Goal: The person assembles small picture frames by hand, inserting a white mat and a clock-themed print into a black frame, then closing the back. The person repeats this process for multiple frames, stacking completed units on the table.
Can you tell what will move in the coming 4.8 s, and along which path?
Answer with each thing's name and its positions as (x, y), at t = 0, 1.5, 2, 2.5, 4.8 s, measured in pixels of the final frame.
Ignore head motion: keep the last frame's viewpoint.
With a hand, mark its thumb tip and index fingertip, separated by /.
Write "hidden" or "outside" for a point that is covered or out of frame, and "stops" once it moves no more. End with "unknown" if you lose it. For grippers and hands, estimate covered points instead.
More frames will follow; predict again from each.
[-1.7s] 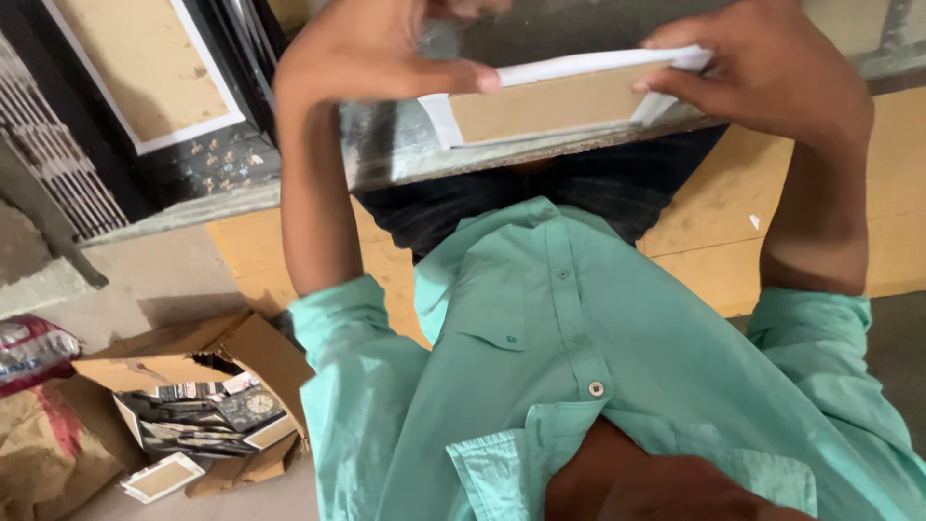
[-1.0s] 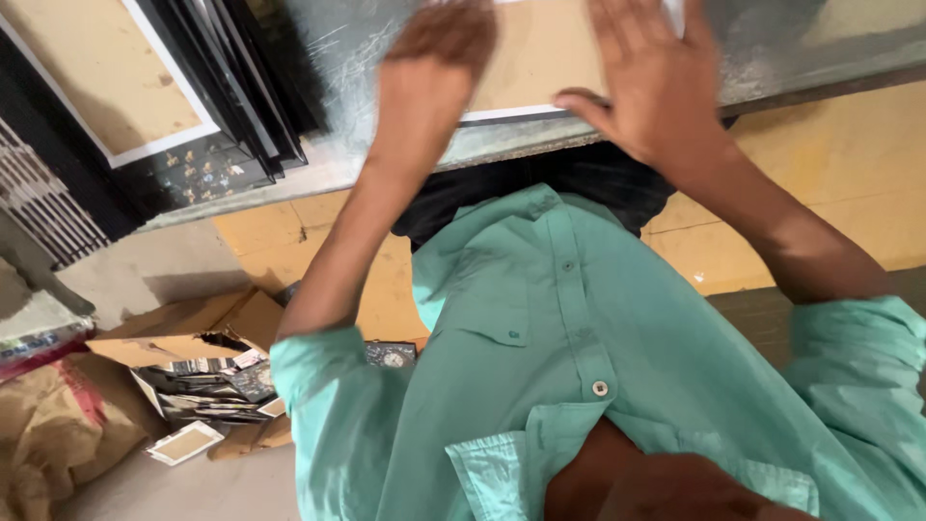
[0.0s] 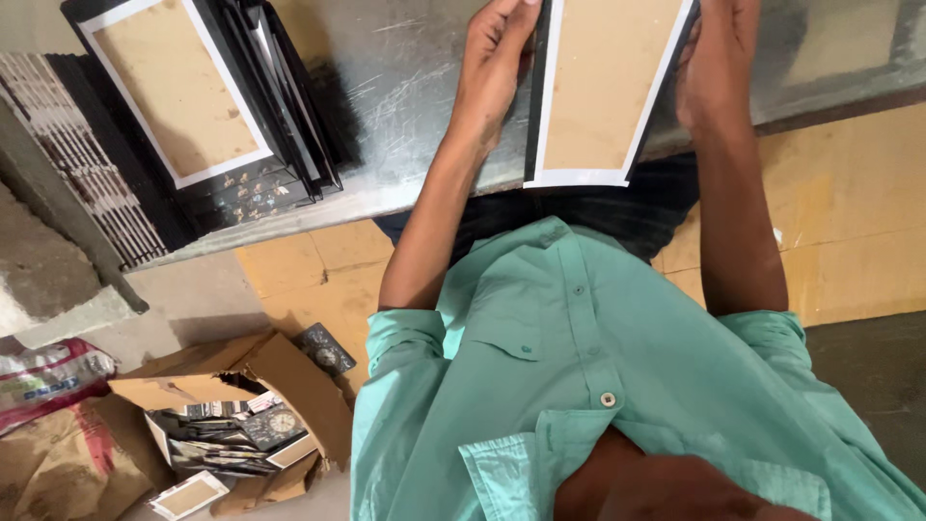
cardboard panel wrapped in black clock print: (605, 75) (559, 100) (552, 110) (556, 87) (545, 117)
right hand: outside (565, 96)/(595, 43) (578, 113)/(687, 31) (592, 139)/(721, 44) (561, 110)/(567, 49)

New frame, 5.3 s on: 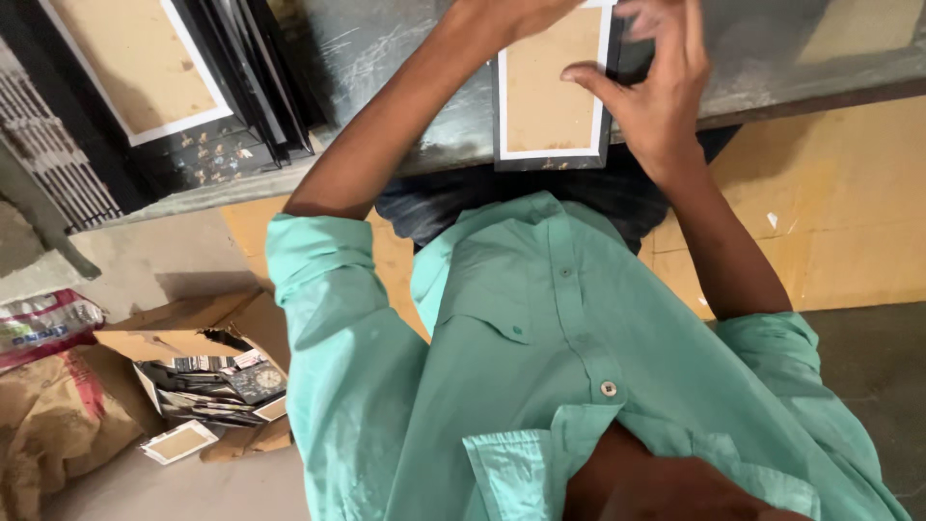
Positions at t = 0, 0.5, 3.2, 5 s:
cardboard panel wrapped in black clock print: (554, 81) (529, 54) (99, 78) (99, 78)
cardboard panel wrapped in black clock print: hidden hidden (565, 49) (588, 58)
right hand: (577, 76)/(642, 16) (530, 124)/outside unknown

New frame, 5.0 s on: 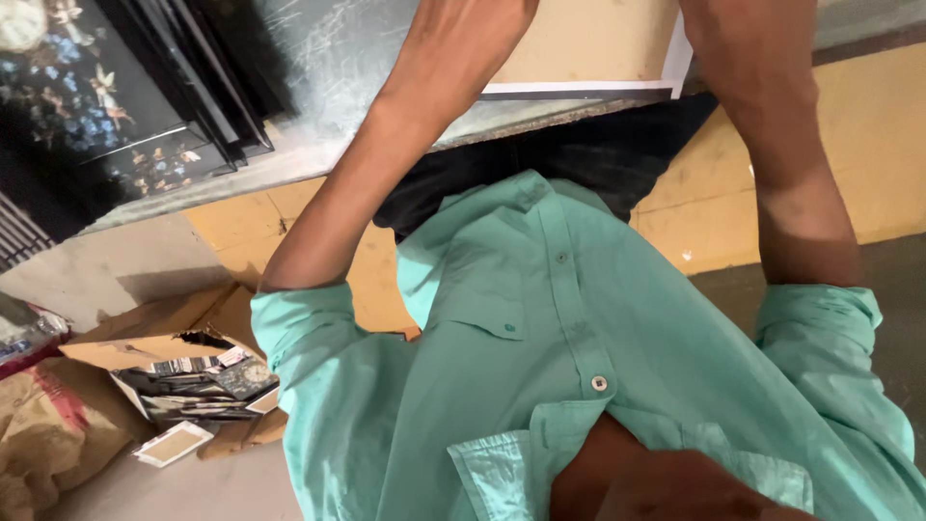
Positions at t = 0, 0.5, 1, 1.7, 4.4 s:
cardboard panel wrapped in black clock print: (579, 26) (578, 42) (570, 24) (578, 3) (551, 53)
right hand: outside (630, 82)/outside (601, 83)/outside outside (551, 52)/outside

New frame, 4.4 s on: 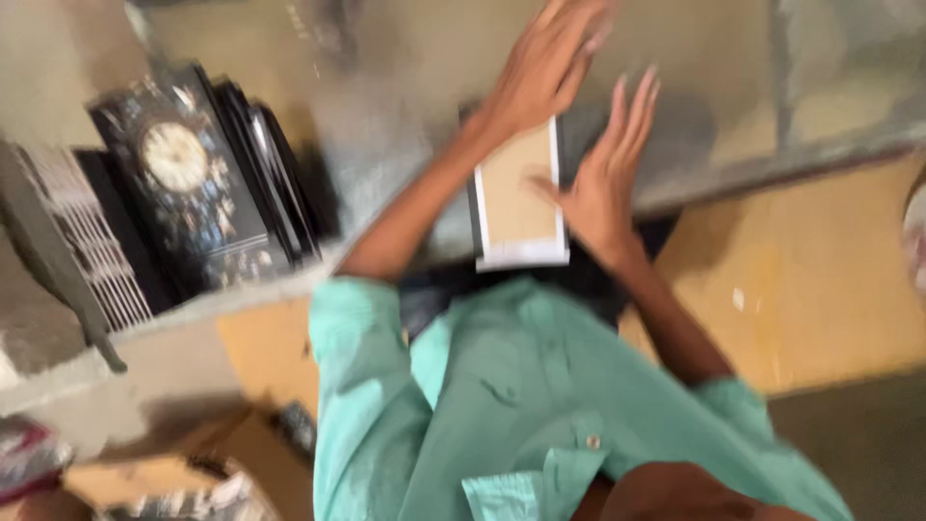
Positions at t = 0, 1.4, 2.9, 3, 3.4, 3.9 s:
cardboard panel wrapped in black clock print: (519, 185) (523, 181) (504, 182) (502, 178) (493, 189) (451, 207)
left hand: (586, 34)/outside (473, 135)/(494, 131) unknown
right hand: (521, 185)/(626, 86) (582, 117)/(607, 138) (527, 182)/(525, 140) (524, 176)/(528, 138) (517, 183)/(564, 109) (497, 229)/(558, 122)

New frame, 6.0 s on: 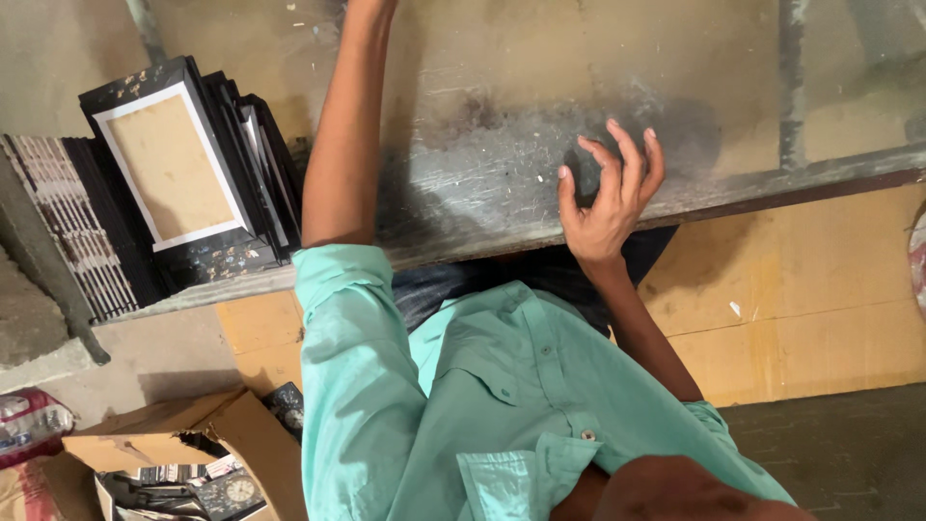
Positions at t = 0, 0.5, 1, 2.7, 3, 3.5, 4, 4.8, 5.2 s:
cardboard panel wrapped in black clock print: hidden (559, 118) (492, 193) (523, 173) (521, 188) (527, 163) (520, 173) (532, 163) (537, 158)
right hand: (567, 169)/(585, 146) (590, 164)/(623, 125) (562, 187)/(558, 165) (542, 156)/(545, 134) (523, 182)/(523, 148) (560, 188)/(616, 122) (553, 203)/(631, 132) unknown

